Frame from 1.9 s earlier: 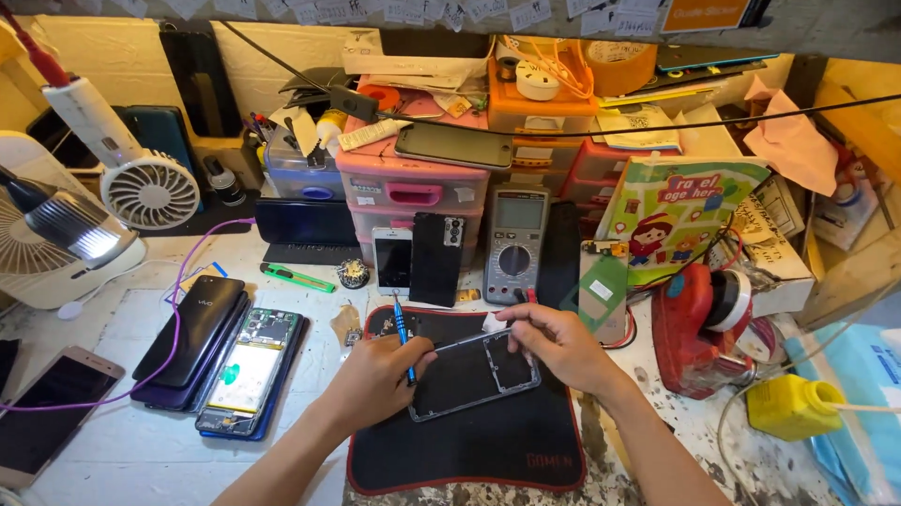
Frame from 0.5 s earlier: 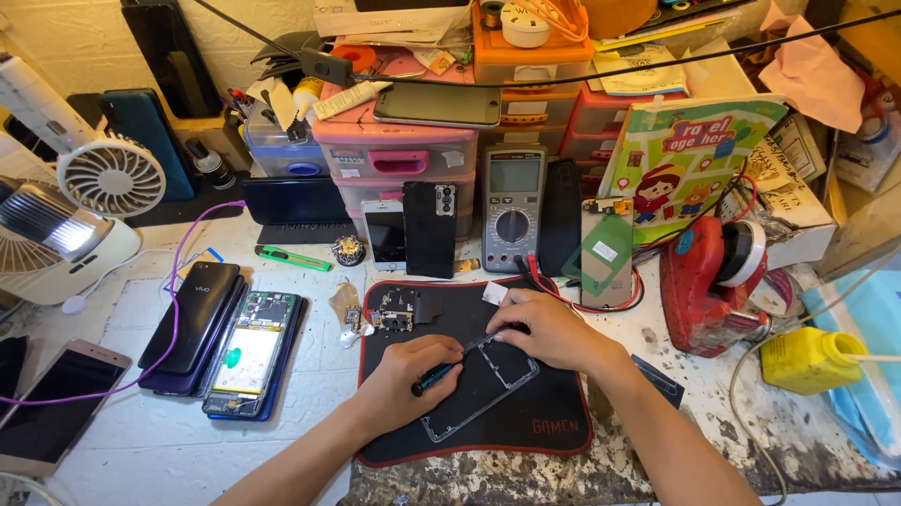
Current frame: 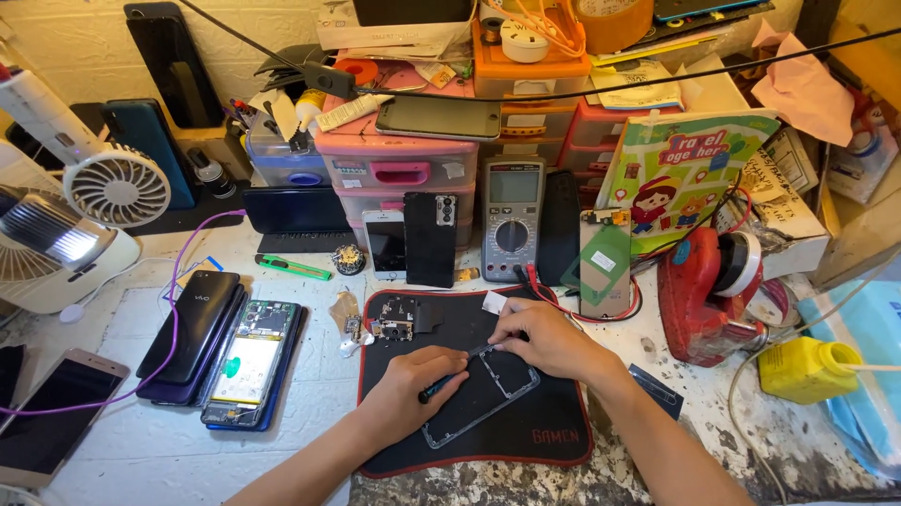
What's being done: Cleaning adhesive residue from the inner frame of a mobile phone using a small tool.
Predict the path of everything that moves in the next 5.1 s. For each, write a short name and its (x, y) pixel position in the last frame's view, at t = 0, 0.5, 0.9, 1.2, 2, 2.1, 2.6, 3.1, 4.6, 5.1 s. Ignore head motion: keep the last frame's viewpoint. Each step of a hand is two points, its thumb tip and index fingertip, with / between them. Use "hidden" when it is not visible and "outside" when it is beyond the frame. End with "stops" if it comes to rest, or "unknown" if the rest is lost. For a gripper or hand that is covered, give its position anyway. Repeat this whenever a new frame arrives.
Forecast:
small blue screwdriver: (443, 381) (445, 387) (450, 385) (455, 382) (455, 380) (446, 386) (456, 379) (460, 376) (463, 363) (463, 368)
left hand: (463, 381)/(466, 374) (466, 380)/(463, 381) (470, 378)/(464, 381) (473, 376)/(472, 375) (475, 373)/(472, 372) (471, 373)/(464, 379) (481, 368)/(477, 370) (486, 366)/(480, 369) (484, 363)/(482, 356) (483, 365)/(478, 363)

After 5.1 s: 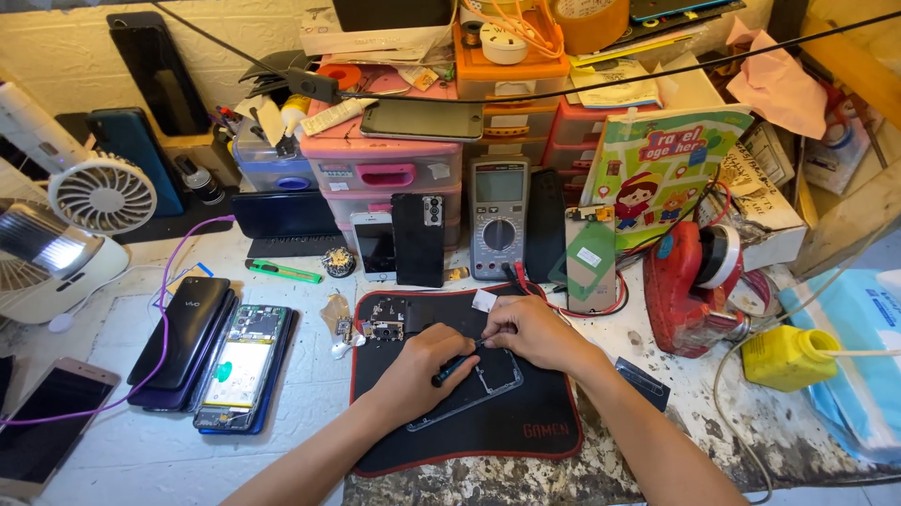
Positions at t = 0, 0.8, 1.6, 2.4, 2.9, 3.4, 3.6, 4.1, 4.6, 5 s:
small blue screwdriver: (453, 365) (444, 352) (438, 341) (429, 336) (417, 340) (419, 341) (418, 344) (411, 350) (417, 348) (395, 338)
left hand: (473, 361)/(468, 359) (464, 346)/(461, 345) (460, 339)/(460, 338) (454, 333)/(455, 338) (444, 335)/(444, 342) (445, 338)/(443, 345) (444, 340)/(444, 347) (439, 342)/(440, 350) (443, 342)/(443, 349) (417, 324)/(425, 330)

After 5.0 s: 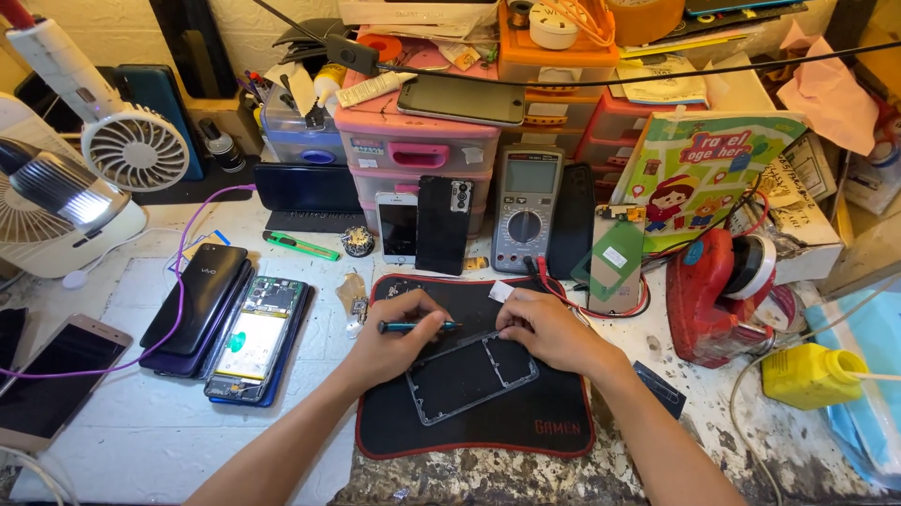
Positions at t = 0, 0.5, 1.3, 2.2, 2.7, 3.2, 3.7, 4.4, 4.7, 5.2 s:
gray phone inner frame: (472, 378) (473, 369) (469, 377) (473, 374) (496, 309) (473, 312) (459, 331) (464, 337) stops
small blue screwdriver: (417, 326) (402, 319) (432, 340) (436, 338) (433, 325) (418, 335) (402, 315) (408, 316) stops
left hand: (440, 313)/(447, 321) (413, 310)/(436, 322) (450, 339)/(455, 342) (454, 348)/(459, 362) (454, 322)/(455, 325) (447, 326)/(450, 314) (435, 311)/(431, 321) (438, 312)/(426, 330) stops
right hand: (505, 331)/(499, 334) (510, 315)/(500, 308) (497, 326)/(486, 318) (502, 318)/(491, 312) (466, 325)/(459, 308) (459, 345)/(452, 341) stops

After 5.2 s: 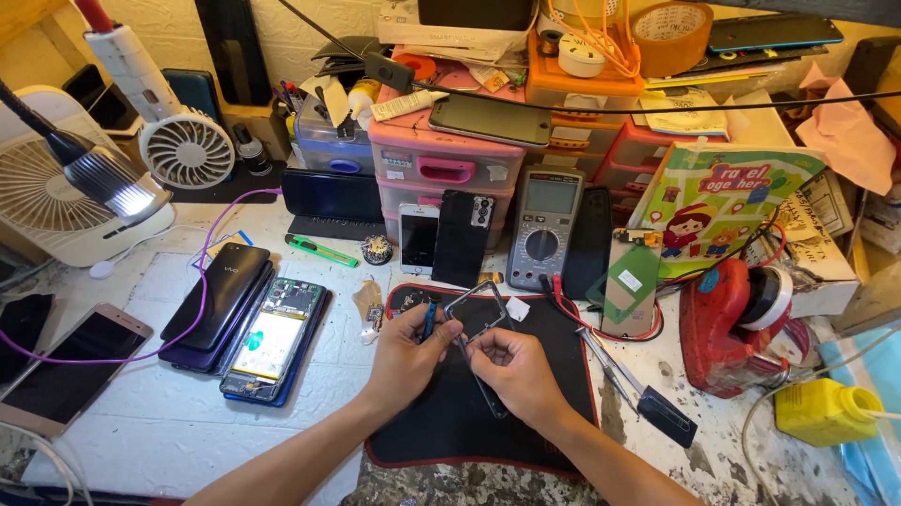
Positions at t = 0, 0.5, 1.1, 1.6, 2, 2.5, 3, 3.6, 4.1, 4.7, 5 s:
left hand: (457, 322)/(444, 337) (460, 323)/(444, 340) (459, 324)/(443, 339) (460, 325)/(447, 338) (461, 326)/(449, 341) (460, 323)/(448, 338) (458, 321)/(445, 337) (458, 322)/(445, 338) (447, 315)/(446, 323) stops

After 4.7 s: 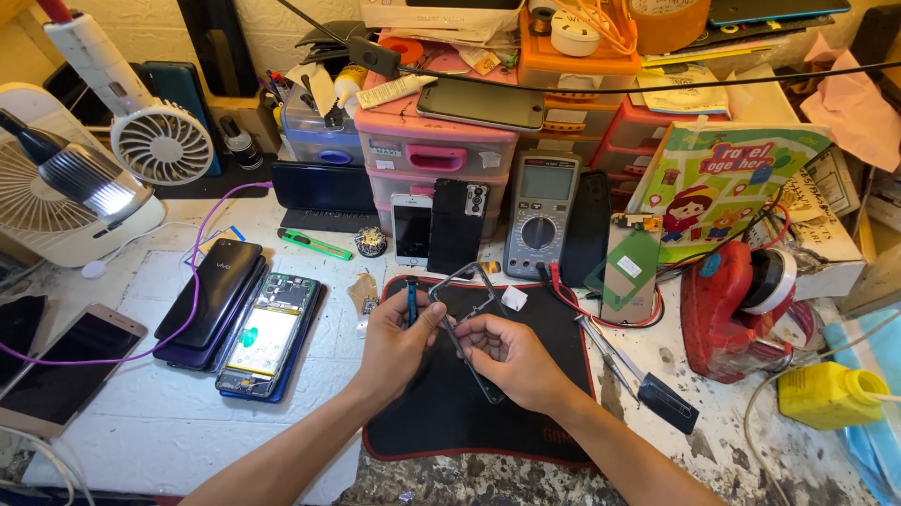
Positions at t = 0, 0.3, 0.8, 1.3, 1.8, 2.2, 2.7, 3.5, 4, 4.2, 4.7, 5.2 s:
gray phone inner frame: (470, 329) (472, 333) (472, 332) (473, 331) (475, 331) (477, 336) (481, 329) (483, 340) (470, 319) (470, 319) (467, 311) (476, 310)
left hand: (439, 305)/(441, 312) (443, 310)/(445, 316) (446, 307)/(436, 322) (444, 307)/(435, 324) (449, 313)/(437, 334) (448, 313)/(438, 332) (449, 312)/(446, 326) (451, 312)/(445, 329) (432, 296)/(432, 308) (434, 296)/(433, 309) stops
right hand: (464, 347)/(453, 336) (465, 336)/(459, 336) (466, 334)/(467, 342) (467, 341)/(465, 337) (463, 332)/(466, 364) (464, 344)/(467, 363) (472, 335)/(464, 353) (473, 353)/(464, 359) (477, 354)/(460, 350) (476, 348)/(465, 351) (475, 337)/(468, 347) (472, 330)/(474, 350)

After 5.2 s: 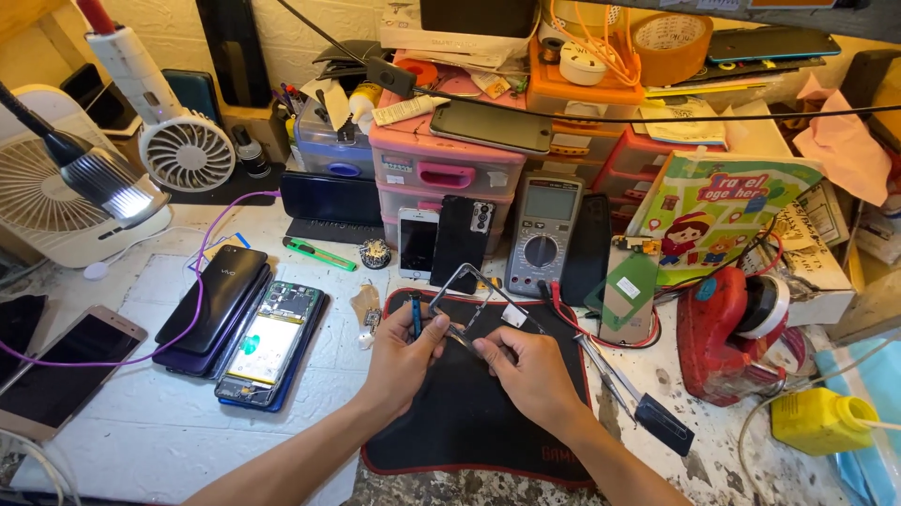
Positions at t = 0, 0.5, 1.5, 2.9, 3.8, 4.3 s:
gray phone inner frame: (481, 323) (492, 329) (501, 339) (505, 338) (505, 348) (501, 351)
small blue screwdriver: (417, 318) (430, 324) (439, 333) (446, 335) stops
left hand: (444, 315)/(443, 327) (455, 322)/(456, 331) (466, 335)/(468, 352) (462, 336)/(475, 344) (475, 351)/(476, 329) (472, 347)/(472, 353)
right hand: (478, 344)/(479, 363) (490, 338)/(490, 338) (474, 349)/(469, 352) (477, 344)/(483, 353) (486, 350)/(474, 342) (476, 348)/(471, 354)

